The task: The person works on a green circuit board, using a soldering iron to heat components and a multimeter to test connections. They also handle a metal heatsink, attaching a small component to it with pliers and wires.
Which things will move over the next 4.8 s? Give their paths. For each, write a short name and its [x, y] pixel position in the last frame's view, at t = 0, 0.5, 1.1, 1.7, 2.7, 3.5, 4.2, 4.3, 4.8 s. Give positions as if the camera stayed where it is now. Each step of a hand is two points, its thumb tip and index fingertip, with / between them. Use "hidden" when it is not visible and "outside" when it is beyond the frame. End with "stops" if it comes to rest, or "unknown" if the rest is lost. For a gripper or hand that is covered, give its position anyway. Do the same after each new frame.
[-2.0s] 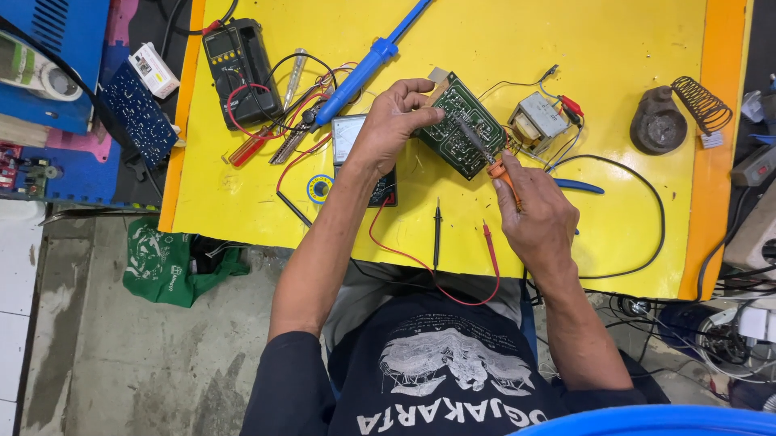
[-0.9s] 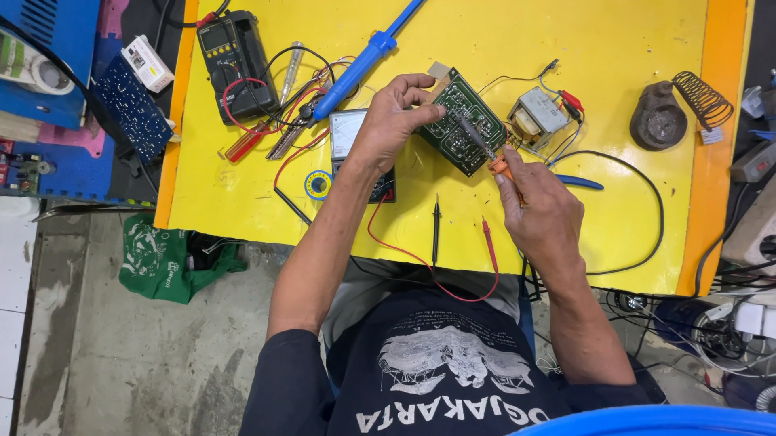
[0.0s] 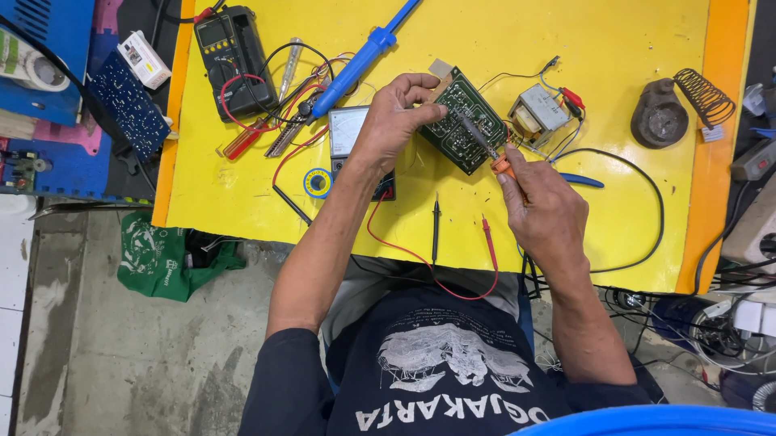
green circuit board: [462, 121] [462, 121] [462, 116] [465, 140] [455, 140] [455, 140] [460, 138] [463, 137] [468, 145]
orange-handled soldering iron: [501, 166] [503, 165] [521, 167] [510, 161] [601, 140] [476, 177] [490, 153] [492, 154] [516, 182]
left hand: [445, 112]/[439, 85] [446, 111]/[440, 85] [448, 104]/[435, 79] [443, 135]/[431, 126] [418, 189]/[411, 190] [435, 209]/[441, 203] [411, 124]/[416, 126] [418, 127]/[422, 130] [426, 143]/[427, 144]
right hand: [502, 175]/[508, 147] [502, 175]/[509, 148] [516, 177]/[529, 153] [499, 168]/[515, 149] [569, 222]/[605, 136] [458, 203]/[468, 189] [469, 175]/[475, 162] [468, 180]/[477, 165] [522, 203]/[529, 189]

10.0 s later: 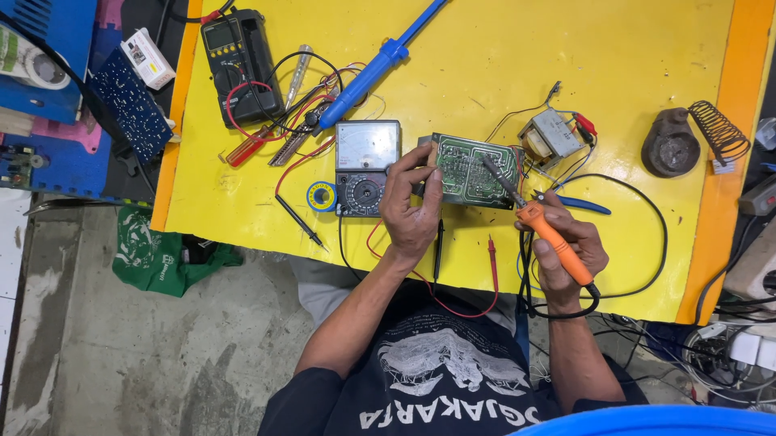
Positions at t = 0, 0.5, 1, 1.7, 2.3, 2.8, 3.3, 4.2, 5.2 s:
green circuit board: [474, 172] [471, 167] [471, 170] [483, 188] [477, 188] [474, 179] [482, 176] [493, 146] [495, 136]
orange-handled soldering iron: [533, 218] [525, 177] [516, 177] [510, 190] [523, 192] [504, 173] [516, 179] [602, 179] [609, 122]
left hand: [438, 173]/[436, 170] [426, 162]/[429, 157] [427, 169]/[429, 164] [450, 200]/[448, 197] [437, 195]/[439, 191] [419, 177]/[422, 171] [447, 184]/[438, 137] [484, 122]/[520, 94] [489, 102]/[493, 83]
right hand: [535, 240]/[546, 221] [496, 202]/[511, 180] [492, 202]/[504, 180] [476, 218]/[499, 195] [493, 217]/[513, 194] [471, 206]/[492, 175] [481, 214]/[510, 185] [619, 190]/[618, 171] [624, 117]/[618, 109]

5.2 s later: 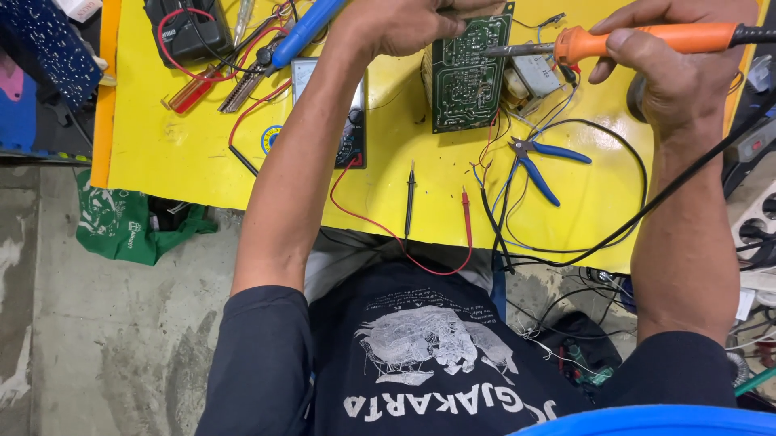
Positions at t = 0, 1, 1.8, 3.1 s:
orange-handled soldering iron: [594, 45] [590, 45] [582, 35] [589, 92]
left hand: [461, 27]/[467, 5] [466, 33]/[498, 2] [464, 46]/[507, 17] [442, 29]/outside
right hand: [611, 37]/[604, 29] [606, 34]/[598, 29] [601, 14]/[595, 21] [609, 111]/[612, 88]

